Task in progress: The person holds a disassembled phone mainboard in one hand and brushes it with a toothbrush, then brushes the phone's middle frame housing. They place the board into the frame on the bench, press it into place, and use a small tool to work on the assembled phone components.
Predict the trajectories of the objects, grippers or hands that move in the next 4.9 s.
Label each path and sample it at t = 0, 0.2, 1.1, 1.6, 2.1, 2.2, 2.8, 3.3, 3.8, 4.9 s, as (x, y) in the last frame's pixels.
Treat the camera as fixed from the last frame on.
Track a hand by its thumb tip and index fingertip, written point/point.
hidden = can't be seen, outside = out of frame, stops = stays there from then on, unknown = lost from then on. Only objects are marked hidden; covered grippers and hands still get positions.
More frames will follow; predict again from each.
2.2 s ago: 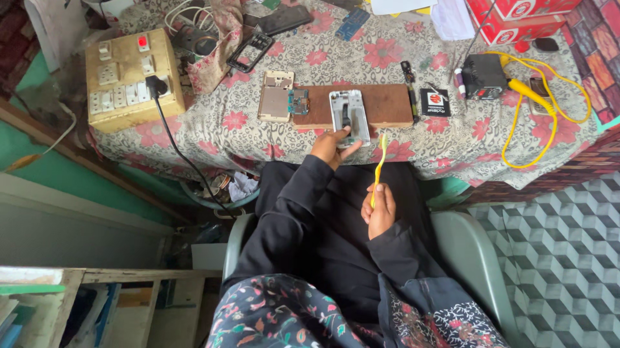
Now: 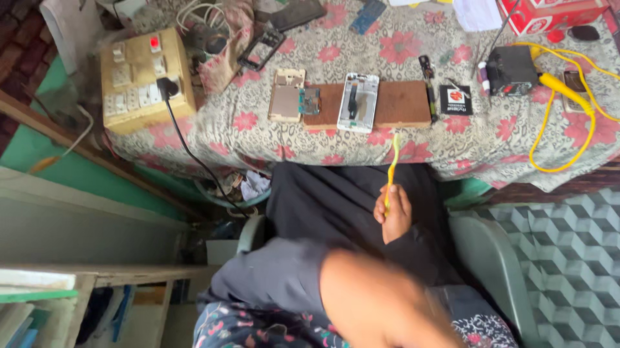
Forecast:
yellow toothbrush: (391, 172) (399, 163) (368, 112) (378, 178) (367, 199) (380, 184) (372, 202) (394, 178) (370, 201) (373, 200)
blue-green phone mainboard: (310, 102) (310, 102) (310, 105) (312, 102) (353, 174) (350, 183) (343, 176) (344, 179) (353, 181) (354, 183)
left hand: (420, 344)/(433, 309) (356, 171)/(352, 139) (322, 114)/(297, 100) (311, 111)/(303, 98) (342, 187)/(350, 174) (344, 191)/(352, 177) (333, 190)/(341, 177) (334, 190)/(343, 178) (341, 197)/(347, 179) (348, 199)/(351, 175)
right hand: (395, 187)/(385, 192) (401, 177)/(390, 180) (380, 128)/(376, 133) (391, 191)/(386, 190) (383, 205)/(384, 198) (393, 194)/(394, 188) (395, 204)/(395, 196) (402, 198)/(402, 192) (391, 207)/(390, 202) (387, 212)/(388, 208)

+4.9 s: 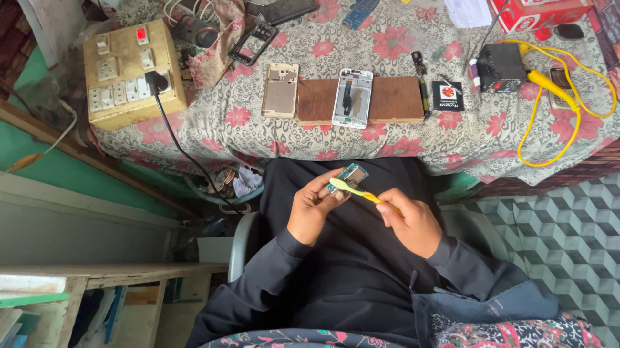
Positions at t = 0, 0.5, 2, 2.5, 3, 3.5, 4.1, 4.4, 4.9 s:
yellow toothbrush: (366, 195) (362, 199) (391, 170) (429, 141) (407, 180) (402, 200) (371, 184) stops
blue-green phone mainboard: (349, 179) (349, 178) (339, 175) (321, 126) (339, 114) (334, 137) (335, 126) (343, 126) (343, 130)
white phone middle frame: (353, 98) (353, 98) (353, 98) (353, 98) (353, 98) (347, 108) (348, 110) (353, 109) (353, 112)
left hand: (341, 195)/(345, 170) (341, 193)/(344, 173) (332, 190)/(335, 173) (314, 140)/(312, 119) (331, 121)/(331, 107) (324, 141)/(322, 128) (335, 136)/(325, 115) (339, 140)/(333, 110) (336, 145)/(332, 115)
right hand: (380, 207)/(381, 203) (380, 207)/(381, 203) (403, 187)/(403, 184) (436, 160)/(433, 159) (416, 194)/(411, 191) (396, 209)/(397, 203) (363, 187)/(365, 173) stops

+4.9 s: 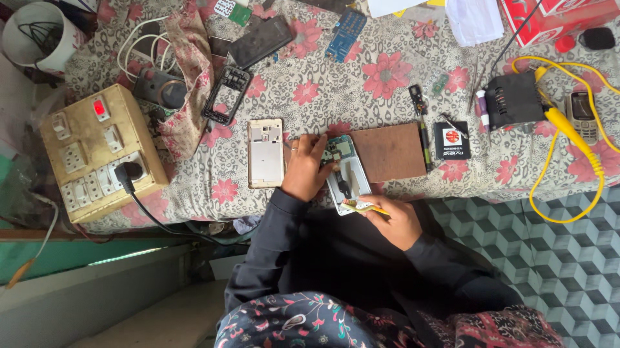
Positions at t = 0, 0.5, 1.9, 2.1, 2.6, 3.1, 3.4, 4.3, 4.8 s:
left hand: (333, 165)/(326, 134) (335, 164)/(328, 135) (340, 164)/(338, 143) (339, 165)/(338, 146) (340, 167)/(345, 146) (335, 169)/(322, 139) (334, 169)/(324, 142) (342, 170)/(345, 144) (341, 167)/(347, 146)

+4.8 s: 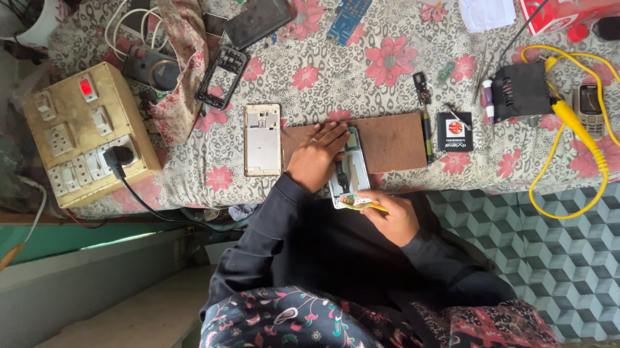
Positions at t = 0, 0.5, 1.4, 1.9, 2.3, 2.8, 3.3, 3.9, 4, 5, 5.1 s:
yellow toothbrush: (371, 205) (370, 205) (450, 148) (463, 138) (471, 136) (461, 136) (446, 148) stops
left hand: (340, 155)/(347, 134) (334, 157)/(342, 132) (283, 159)/(238, 137) (283, 157)/(239, 142) (283, 160)/(240, 147) (282, 178)/(242, 161) (354, 213)/(330, 177) (373, 174)/(350, 136) (375, 180)/(352, 140) (371, 179)/(354, 141) (364, 185)/(349, 147)
right hand: (365, 207)/(361, 192) (365, 204)/(361, 188) (431, 152)/(455, 128) (448, 145)/(477, 121) (460, 141)/(493, 117) (459, 148)/(470, 138) (450, 159)/(451, 151) (449, 170)/(449, 162) (451, 173)/(452, 165) stops

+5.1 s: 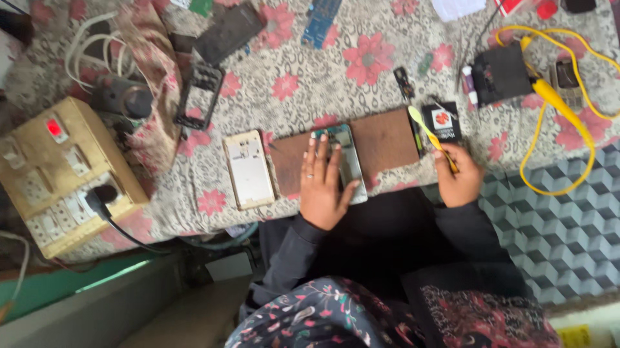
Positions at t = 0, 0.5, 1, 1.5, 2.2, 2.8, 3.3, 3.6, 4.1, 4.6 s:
yellow toothbrush: (434, 140) (427, 123) (413, 121) stops
small green and black tool: (416, 134) (416, 134) (416, 134) (422, 131) (454, 128) (450, 116) (373, 135) (379, 135) (425, 128) (421, 120)
left hand: (357, 182)/(336, 147) (336, 217)/(328, 187) (338, 221)/(330, 193) (335, 218)/(331, 190) (351, 194)/(335, 155) (358, 195)/(338, 155) stops
right hand: (439, 154)/(441, 148) (434, 130)/(435, 114) (424, 128)/(421, 116) (424, 137)/(422, 131) (442, 114)/(447, 108) (446, 105)/(459, 99) (371, 129)/(375, 126) (378, 126)/(384, 126) (434, 128)/(427, 118) (364, 135)/(356, 118)

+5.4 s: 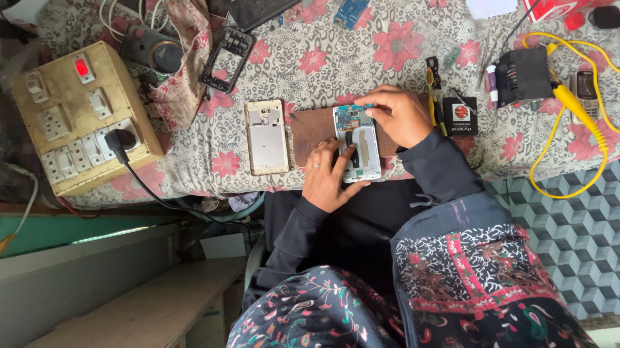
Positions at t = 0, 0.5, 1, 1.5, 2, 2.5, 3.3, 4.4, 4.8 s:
right hand: (368, 112)/(357, 102) (368, 112)/(358, 101) (366, 116)/(354, 103) (358, 130)/(346, 106) (359, 129)/(345, 111) (355, 139)/(344, 113) (352, 129)/(346, 117) (381, 105)/(361, 95) (373, 119)/(362, 112)

